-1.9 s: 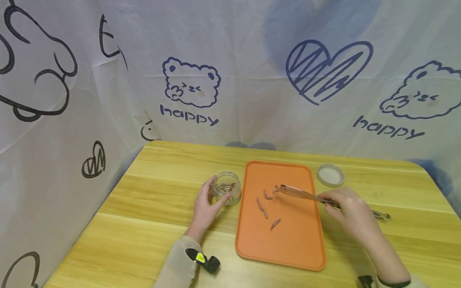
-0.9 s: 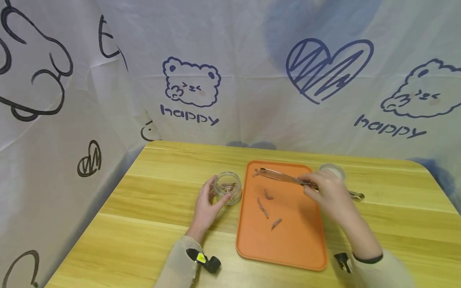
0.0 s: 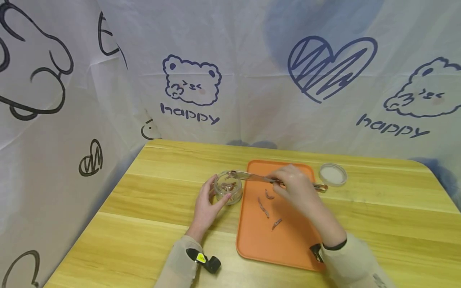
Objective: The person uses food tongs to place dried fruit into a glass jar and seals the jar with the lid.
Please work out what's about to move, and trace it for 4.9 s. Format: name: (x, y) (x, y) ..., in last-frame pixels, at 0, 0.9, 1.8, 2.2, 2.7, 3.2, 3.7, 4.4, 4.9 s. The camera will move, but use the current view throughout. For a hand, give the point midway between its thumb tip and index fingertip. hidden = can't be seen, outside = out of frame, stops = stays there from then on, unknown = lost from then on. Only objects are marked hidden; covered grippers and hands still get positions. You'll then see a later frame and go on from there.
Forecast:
metal food tongs: (275, 181) (269, 182) (289, 183) (310, 189) (314, 201) (314, 203) (314, 202) (314, 191) (299, 183)
curved dried fruit strip: (269, 195) (269, 195) (269, 195) (269, 195) (269, 195) (269, 193) (270, 193) (268, 183) (254, 175)
right hand: (267, 179) (261, 181) (277, 180) (297, 186) (302, 197) (301, 200) (302, 198) (302, 189) (288, 181)

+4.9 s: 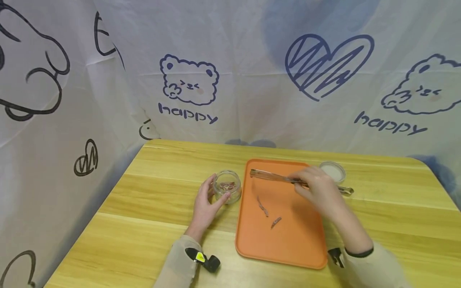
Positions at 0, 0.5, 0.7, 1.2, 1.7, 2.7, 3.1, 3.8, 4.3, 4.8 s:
metal food tongs: (297, 182) (274, 181) (270, 182) (264, 183) (265, 183) (304, 194) (322, 199) (325, 209) stops
curved dried fruit strip: (252, 174) (230, 177) (226, 179) (222, 181) hidden hidden hidden hidden hidden hidden
right hand: (287, 180) (267, 180) (261, 181) (257, 182) (258, 182) (293, 190) (309, 197) (313, 206) stops

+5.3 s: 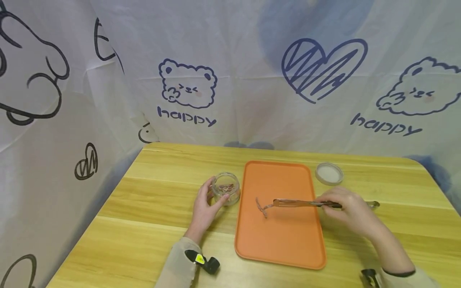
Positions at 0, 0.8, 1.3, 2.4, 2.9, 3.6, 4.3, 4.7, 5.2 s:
metal food tongs: (323, 204) (305, 185) (281, 178) (269, 179) (282, 183) (310, 207) (307, 212) (307, 216) (306, 219)
short dried fruit strip: (269, 206) (252, 184) (231, 179) hidden hidden hidden hidden hidden hidden
right hand: (312, 202) (295, 184) (273, 176) (261, 179) (274, 182) (299, 203) (297, 210) (294, 212) (295, 214)

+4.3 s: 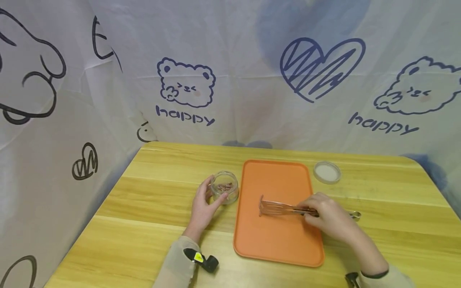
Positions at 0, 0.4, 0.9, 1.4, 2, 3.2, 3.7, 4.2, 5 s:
metal food tongs: (305, 210) (305, 214) (304, 217) (309, 214) (313, 210) (271, 182) (268, 183) (275, 187) (303, 194)
long dried fruit strip: (261, 205) (261, 205) (261, 205) (263, 199) (263, 198) (223, 177) hidden hidden hidden
right hand: (295, 208) (292, 211) (293, 212) (298, 211) (302, 207) (263, 181) (260, 182) (267, 185) (294, 192)

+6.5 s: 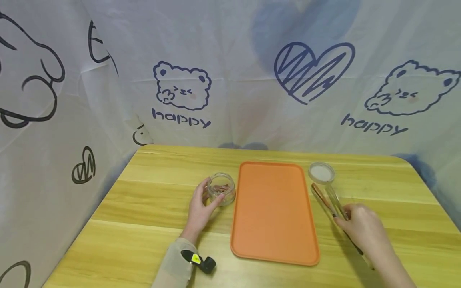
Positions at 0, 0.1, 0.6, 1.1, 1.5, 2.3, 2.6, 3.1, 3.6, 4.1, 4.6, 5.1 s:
metal food tongs: (344, 222) (342, 223) (331, 227) (326, 228) (320, 222) stops
clear glass jar: (221, 189) (221, 189) (221, 189) (221, 189) (221, 189) (221, 189) (220, 189) (220, 189) (221, 190) (220, 193) (218, 197) (219, 198)
round white jar lid: (321, 172) (321, 172) (321, 172) (321, 172) (321, 172) (320, 172) (314, 168) (278, 173) (247, 180) (235, 181) (228, 188) (228, 187)
left hand: (216, 184) (216, 184) (216, 184) (216, 184) (216, 184) (219, 186) (221, 186) (220, 185) (222, 187) stops
right hand: (331, 212) (330, 213) (323, 221) (323, 217) (326, 172) (315, 170) (309, 167) (276, 170) (243, 177) (230, 175) (221, 181) (226, 185)

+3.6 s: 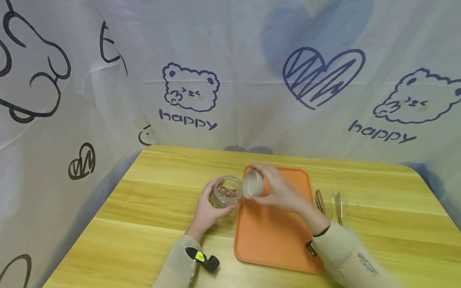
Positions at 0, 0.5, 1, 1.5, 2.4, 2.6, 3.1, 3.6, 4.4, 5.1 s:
clear glass jar: (226, 193) (225, 195) (223, 200) (224, 201) (223, 198) (224, 199) (223, 199) (225, 201) stops
round white jar lid: (253, 183) (241, 183) (234, 190) (234, 190) (230, 187) (230, 187) (228, 187) (232, 189) stops
right hand: (248, 180) (236, 178) (226, 183) (232, 188) (231, 186) (232, 186) (233, 186) stops

